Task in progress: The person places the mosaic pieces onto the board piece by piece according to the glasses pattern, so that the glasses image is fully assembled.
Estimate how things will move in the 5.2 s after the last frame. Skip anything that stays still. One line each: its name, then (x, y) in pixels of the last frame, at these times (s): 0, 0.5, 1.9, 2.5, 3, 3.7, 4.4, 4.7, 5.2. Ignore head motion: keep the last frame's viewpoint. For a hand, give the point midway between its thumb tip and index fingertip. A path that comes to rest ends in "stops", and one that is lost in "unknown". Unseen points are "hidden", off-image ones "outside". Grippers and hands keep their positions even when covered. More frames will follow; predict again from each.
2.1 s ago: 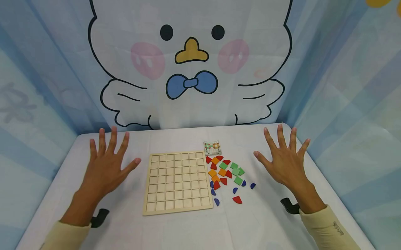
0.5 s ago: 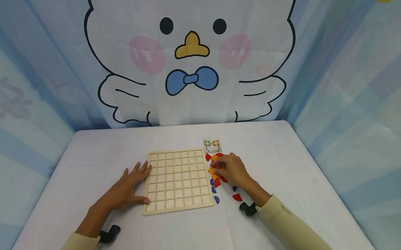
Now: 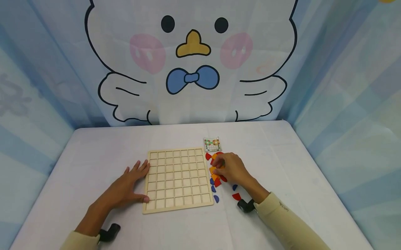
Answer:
orange square tile: (212, 169) (210, 166) (201, 165) stops
red quarter-circle tile: (219, 153) hidden hidden (219, 153) (220, 153) (213, 154) (201, 156) (199, 158) (199, 158)
right hand: (214, 169) (212, 164) (210, 156) (220, 152) (221, 154) (215, 153) (203, 156) stops

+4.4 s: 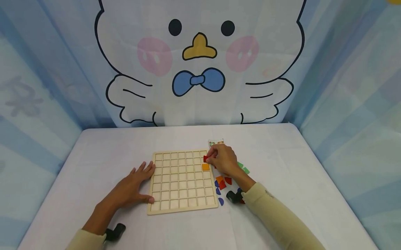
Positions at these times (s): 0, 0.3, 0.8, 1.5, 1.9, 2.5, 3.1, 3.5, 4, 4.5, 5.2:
orange square tile: (220, 159) (220, 159) (220, 159) (220, 159) (219, 160) (216, 159) (197, 160) stops
right hand: (208, 157) (206, 158) (206, 159) (220, 155) (220, 158) (218, 157) (200, 157) (199, 158) (212, 153) (213, 156) (213, 159)

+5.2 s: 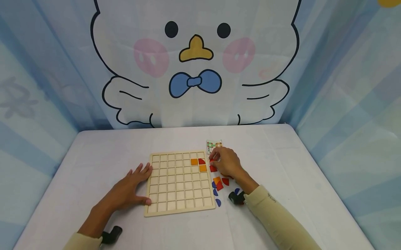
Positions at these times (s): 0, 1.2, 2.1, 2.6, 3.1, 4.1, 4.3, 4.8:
red quarter-circle tile: (212, 160) (191, 162) (187, 163) stops
orange square tile: (224, 173) (224, 173) (224, 173) (224, 173) (224, 173) (224, 173) (224, 174) (206, 169)
right hand: (211, 160) (195, 159) (190, 160) (190, 160) (209, 156) (225, 171) (225, 170) (209, 167)

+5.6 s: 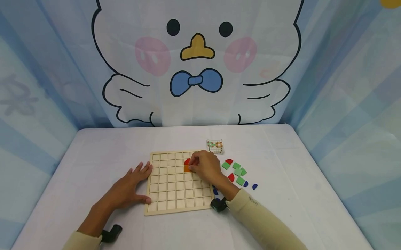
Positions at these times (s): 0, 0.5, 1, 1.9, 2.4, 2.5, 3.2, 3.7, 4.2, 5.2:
red quarter-circle tile: (229, 161) (229, 161) (229, 162) (228, 163) (220, 162) (217, 165) (196, 172) (188, 175) stops
right hand: (191, 166) (196, 164) (224, 159) (229, 161) (221, 163) (218, 164) (198, 171) (190, 173) (190, 172) (219, 174)

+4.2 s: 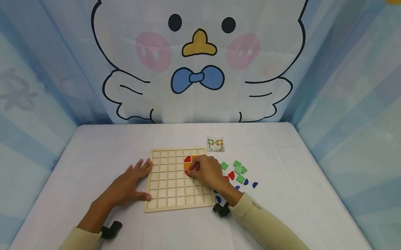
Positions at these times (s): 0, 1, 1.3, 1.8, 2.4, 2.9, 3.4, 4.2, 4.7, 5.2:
orange square tile: (217, 177) (217, 177) (218, 177) (213, 170) (197, 172) stops
red quarter-circle tile: (213, 167) (213, 167) (213, 167) (213, 167) (213, 167) (213, 167) (213, 167) (214, 167) (206, 171) (203, 172)
right hand: (191, 170) (219, 173) (219, 176) (216, 169) (200, 170) (199, 170) (218, 166) (214, 164) (208, 169) (205, 170)

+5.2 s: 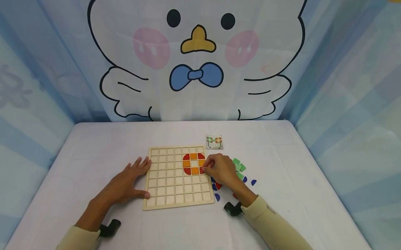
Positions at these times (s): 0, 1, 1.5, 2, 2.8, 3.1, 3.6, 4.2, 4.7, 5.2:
blue semicircle tile: (213, 180) (213, 179) (216, 176) (213, 173) (207, 173) (205, 177) stops
right hand: (204, 168) (213, 178) (215, 176) (212, 173) (207, 172) (206, 173) (203, 176) (208, 174) (214, 184) (215, 188)

